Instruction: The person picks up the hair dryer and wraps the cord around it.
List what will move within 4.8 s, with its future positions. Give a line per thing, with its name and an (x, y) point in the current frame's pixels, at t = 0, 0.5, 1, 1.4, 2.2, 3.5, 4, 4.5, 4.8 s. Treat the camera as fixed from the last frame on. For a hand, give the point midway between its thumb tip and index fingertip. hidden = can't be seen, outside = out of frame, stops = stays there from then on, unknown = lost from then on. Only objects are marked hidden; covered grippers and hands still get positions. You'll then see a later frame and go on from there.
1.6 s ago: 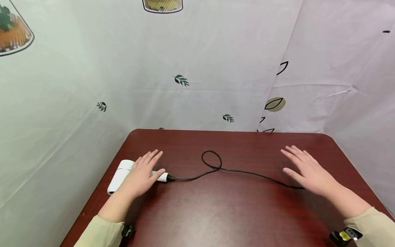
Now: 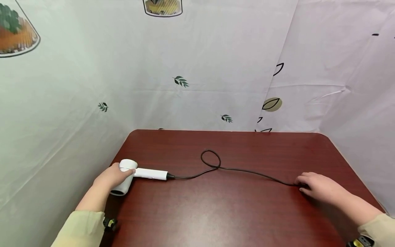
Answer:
white hair dryer: (133, 173) (132, 175) (137, 170) (150, 165) (179, 164) (201, 155) (220, 176) (226, 185) (226, 183)
black power cord: (220, 167) (222, 167) (221, 164) (221, 163) (232, 185) (245, 204) (247, 206) (239, 176) (244, 170)
left hand: (120, 169) (122, 174) (126, 165) (138, 159) (169, 158) (191, 151) (210, 167) (218, 178) (218, 176)
right hand: (299, 191) (300, 188) (298, 170) (290, 158) (271, 141) (245, 160) (241, 137) (236, 110) (235, 97)

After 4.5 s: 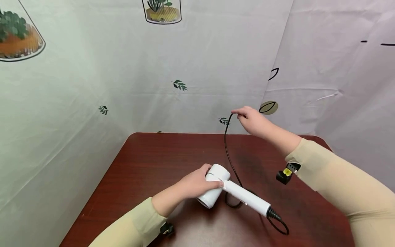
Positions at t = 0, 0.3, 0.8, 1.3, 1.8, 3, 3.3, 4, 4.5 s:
white hair dryer: (223, 185) (224, 182) (224, 172) (220, 162) (213, 152) (182, 135) (177, 134) (171, 131) (170, 131)
black power cord: (237, 177) (242, 172) (236, 158) (226, 143) (216, 145) (208, 152) (208, 153) (207, 152) (205, 152)
left hand: (216, 179) (215, 177) (215, 168) (211, 161) (202, 152) (169, 134) (164, 132) (156, 130) (154, 130)
right hand: (233, 113) (231, 100) (221, 91) (221, 85) (239, 94) (289, 129) (293, 136) (294, 141) (291, 143)

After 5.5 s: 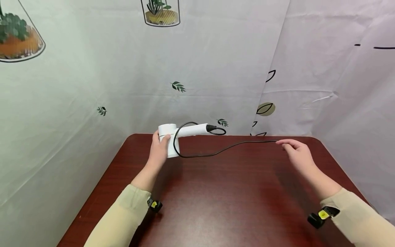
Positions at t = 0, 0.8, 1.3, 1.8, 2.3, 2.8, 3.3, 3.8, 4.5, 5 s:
white hair dryer: (175, 135) (186, 145) (189, 153) (192, 161) (194, 170) (195, 173) (195, 171) (192, 166) (189, 157) (183, 150)
black power cord: (207, 155) (206, 161) (218, 162) (217, 163) (218, 162) (219, 160) (219, 152) (218, 145) (214, 135) (211, 129)
left hand: (161, 132) (173, 138) (179, 144) (184, 151) (187, 158) (190, 162) (189, 161) (185, 156) (180, 151) (173, 146)
right hand: (281, 144) (272, 139) (269, 135) (270, 126) (273, 118) (275, 110) (277, 99) (283, 92) (283, 97) (282, 109)

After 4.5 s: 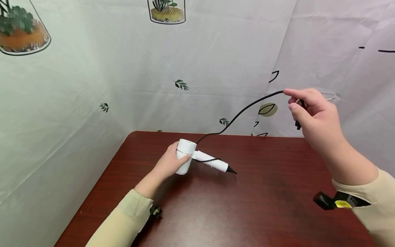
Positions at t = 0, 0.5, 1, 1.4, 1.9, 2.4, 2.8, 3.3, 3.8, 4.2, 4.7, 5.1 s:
white hair dryer: (191, 156) (185, 148) (182, 145) (179, 143) (175, 140) (175, 138) (176, 137) (176, 136) (178, 136) (182, 138) (186, 141) (190, 149)
black power cord: (218, 133) (215, 128) (214, 132) (215, 140) (211, 148) (211, 151) (210, 154) (210, 154) (212, 154) (214, 153) (215, 156) (214, 167)
left hand: (182, 150) (175, 144) (171, 142) (167, 142) (164, 139) (163, 137) (164, 136) (165, 136) (167, 136) (170, 137) (175, 139) (180, 144)
right hand: (289, 97) (288, 109) (282, 132) (284, 148) (276, 163) (274, 190) (274, 208) (269, 211) (265, 205) (264, 196) (262, 191) (263, 187)

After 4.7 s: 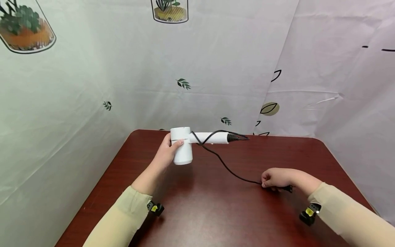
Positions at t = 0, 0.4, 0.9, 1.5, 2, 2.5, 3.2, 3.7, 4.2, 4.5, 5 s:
white hair dryer: (188, 140) (193, 147) (195, 157) (200, 169) (203, 172) (205, 173) (204, 166) (206, 163) (204, 161) (202, 158) (197, 152)
black power cord: (217, 154) (216, 166) (219, 172) (222, 194) (223, 182) (225, 179) (224, 166) (225, 162) (222, 156) (220, 152) (219, 150)
left hand: (177, 138) (182, 143) (188, 150) (194, 161) (196, 164) (199, 164) (197, 159) (198, 157) (195, 155) (193, 153) (187, 148)
right hand: (264, 190) (264, 185) (263, 179) (261, 166) (261, 151) (260, 135) (253, 120) (244, 115) (234, 120) (231, 128) (230, 150)

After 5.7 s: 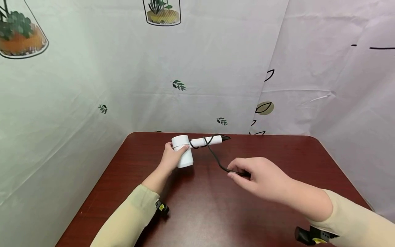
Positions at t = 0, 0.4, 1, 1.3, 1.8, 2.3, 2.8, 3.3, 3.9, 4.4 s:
white hair dryer: (188, 147) (188, 145) (186, 143) (186, 142) (187, 140) (188, 143) (192, 151) (197, 160) (200, 166) (201, 167)
black power cord: (210, 150) (208, 151) (206, 152) (206, 152) (207, 150) (207, 150) (212, 160) (217, 177) (218, 180) (219, 180)
left hand: (178, 145) (177, 144) (174, 141) (175, 141) (176, 140) (178, 141) (183, 146) (189, 152) (194, 158) (194, 159)
right hand: (228, 178) (225, 192) (228, 215) (226, 218) (228, 209) (232, 191) (235, 173) (238, 159) (239, 143) (240, 135)

